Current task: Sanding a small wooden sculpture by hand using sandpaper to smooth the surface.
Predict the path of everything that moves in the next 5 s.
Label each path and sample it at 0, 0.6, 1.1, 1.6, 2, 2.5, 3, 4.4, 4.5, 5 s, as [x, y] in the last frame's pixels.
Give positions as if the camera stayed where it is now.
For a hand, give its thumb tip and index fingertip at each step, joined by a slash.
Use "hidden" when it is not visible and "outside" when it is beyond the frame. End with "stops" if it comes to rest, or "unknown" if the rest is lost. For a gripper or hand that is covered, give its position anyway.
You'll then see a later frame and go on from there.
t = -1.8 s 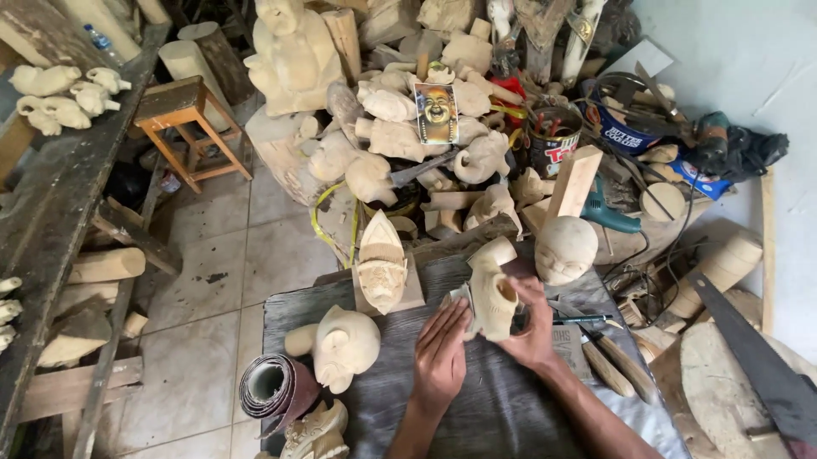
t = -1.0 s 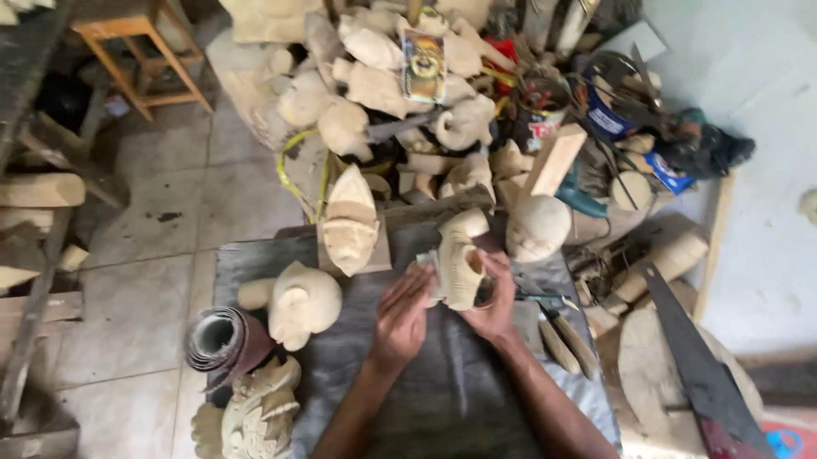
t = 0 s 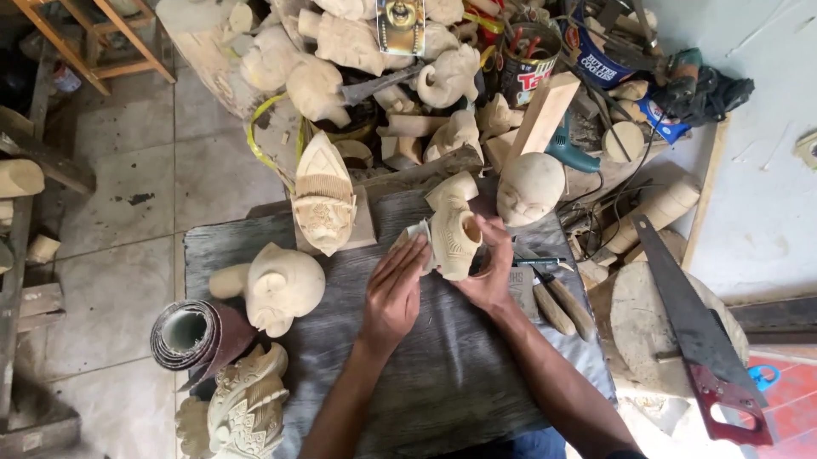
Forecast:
small pale sandpaper piece: [420, 238] [413, 230] [417, 231] [409, 228] [418, 232] [412, 233] [410, 229] [414, 228] [409, 226] [417, 229]

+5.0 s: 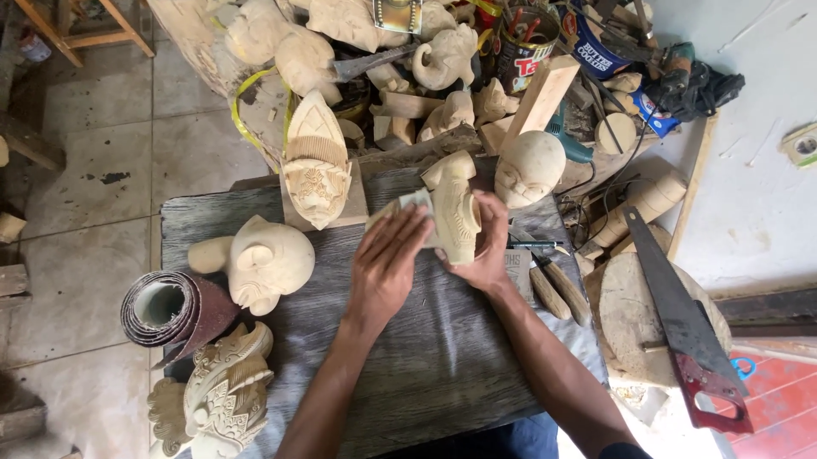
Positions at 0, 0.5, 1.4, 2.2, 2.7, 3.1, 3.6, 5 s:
left hand: [416, 238]/[431, 221] [420, 243]/[437, 228] [418, 242]/[433, 226] [420, 249]/[433, 233] [407, 239]/[417, 223] [422, 249]/[435, 235] [425, 252]/[439, 238] [412, 240]/[426, 224]
right hand: [441, 249]/[484, 194] [440, 246]/[485, 189] [437, 244]/[477, 192] [434, 254]/[474, 197] stops

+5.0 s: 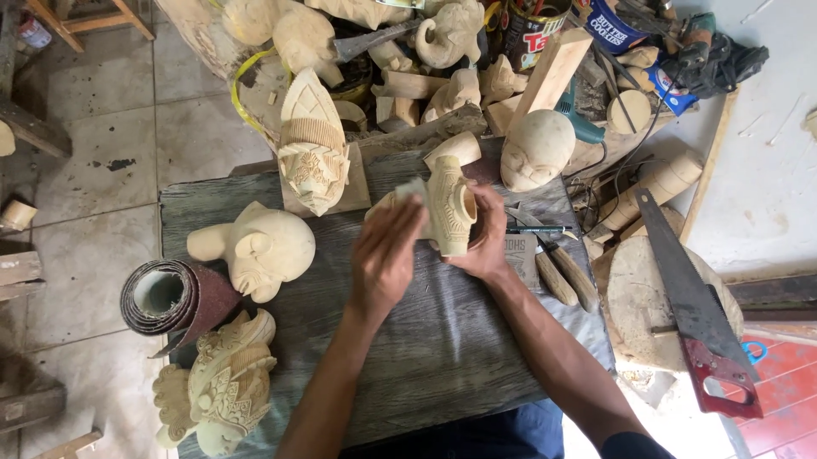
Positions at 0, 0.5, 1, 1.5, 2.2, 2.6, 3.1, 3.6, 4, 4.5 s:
small pale sandpaper piece: [412, 198] [405, 193] [409, 195] [428, 205] [408, 192] [419, 203] [411, 197] [413, 195] [419, 202] [412, 196]
right hand: [434, 246]/[475, 189] [436, 242]/[477, 184] [441, 239]/[483, 182] [445, 227]/[495, 172] [440, 242]/[485, 183] [439, 236]/[485, 184] [435, 244]/[478, 186] [434, 247]/[478, 187] [435, 238]/[479, 184] [432, 249]/[471, 193]

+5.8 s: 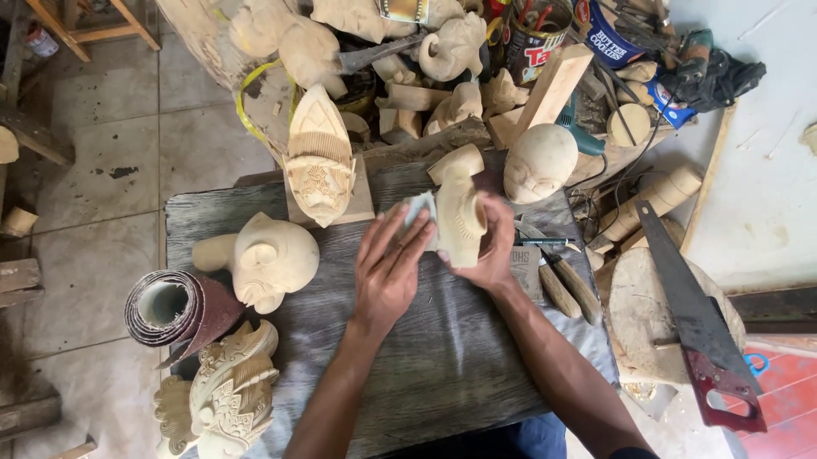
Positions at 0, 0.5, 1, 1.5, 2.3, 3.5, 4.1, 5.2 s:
carved wooden torso sculpture: [454, 218] [450, 215] [453, 209] [445, 226] [453, 219] [458, 215] [458, 229] [457, 242]
left hand: [419, 242]/[432, 223] [417, 238]/[431, 217] [424, 245]/[438, 226] [412, 239]/[423, 217] [416, 237]/[426, 217] [423, 243]/[435, 222] [431, 250]/[448, 232] [422, 243]/[440, 227]
right hand: [439, 252]/[482, 197] [438, 248]/[485, 195] [446, 241]/[495, 189] [432, 258]/[471, 202] [446, 247]/[491, 192] [448, 243]/[486, 182] [484, 214]/[478, 179] [493, 219]/[455, 201]

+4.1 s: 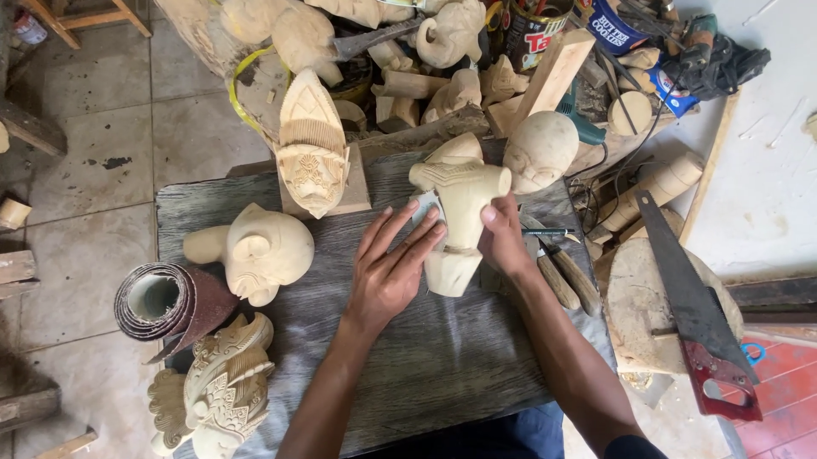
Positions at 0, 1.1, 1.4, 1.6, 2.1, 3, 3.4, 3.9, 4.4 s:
carved wooden torso sculpture: [457, 221] [456, 235] [445, 236] [440, 229] [433, 211] [430, 200] [430, 207] [435, 197] [436, 196]
small pale sandpaper piece: [426, 208] [418, 204] [408, 201] [401, 197] [405, 199] [396, 192] [403, 196] [418, 201] [419, 201]
left hand: [429, 243]/[446, 225] [419, 236]/[438, 219] [410, 231]/[428, 214] [405, 226]/[423, 209] [406, 228]/[423, 212] [399, 222]/[416, 204] [404, 223]/[424, 208] [413, 228]/[437, 213] [420, 231]/[438, 216]
right hand: [483, 206]/[477, 169] [492, 211]/[454, 192] [482, 270]/[450, 189] [481, 251]/[452, 187] [454, 262]/[441, 182] [468, 216]/[463, 179] [476, 206]/[463, 176] [495, 195]/[479, 164] [491, 195]/[475, 169]

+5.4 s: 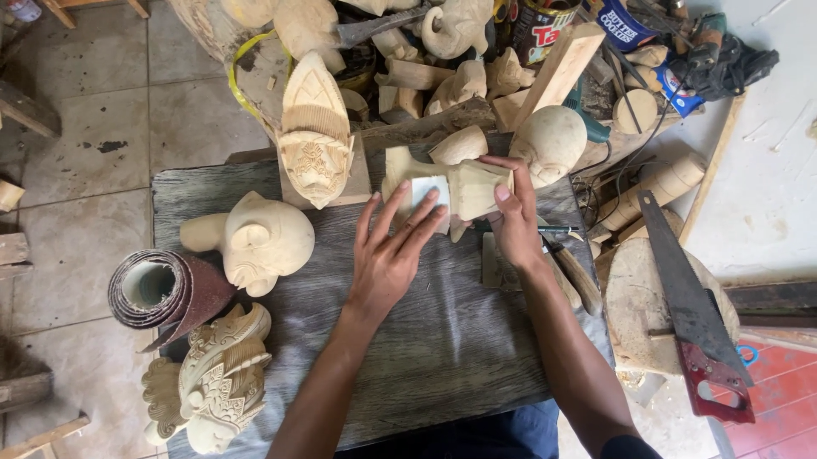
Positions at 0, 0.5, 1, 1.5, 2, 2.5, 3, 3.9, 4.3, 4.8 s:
carved wooden torso sculpture: [447, 190] [443, 197] [442, 195] [441, 186] [437, 198] [442, 192] [442, 188] [434, 204] [438, 188] [433, 204]
small pale sandpaper piece: [429, 195] [422, 190] [420, 188] [427, 193] [412, 184] [421, 188] [423, 194] [410, 183] [418, 191] [407, 181]
left hand: [425, 226]/[448, 208] [419, 222]/[439, 205] [417, 217]/[435, 202] [426, 224]/[443, 209] [413, 215]/[428, 196] [418, 219]/[434, 202] [420, 222]/[437, 207] [409, 214]/[424, 195] [419, 222]/[434, 204] [405, 210]/[418, 193]
right hand: [511, 186]/[491, 160] [500, 192]/[483, 163] [500, 195]/[483, 162] [499, 191]/[482, 158] [499, 194]/[483, 167] [493, 195]/[479, 160] [495, 192]/[480, 160] [486, 201]/[468, 168] [500, 187]/[484, 158] [487, 195]/[469, 170]

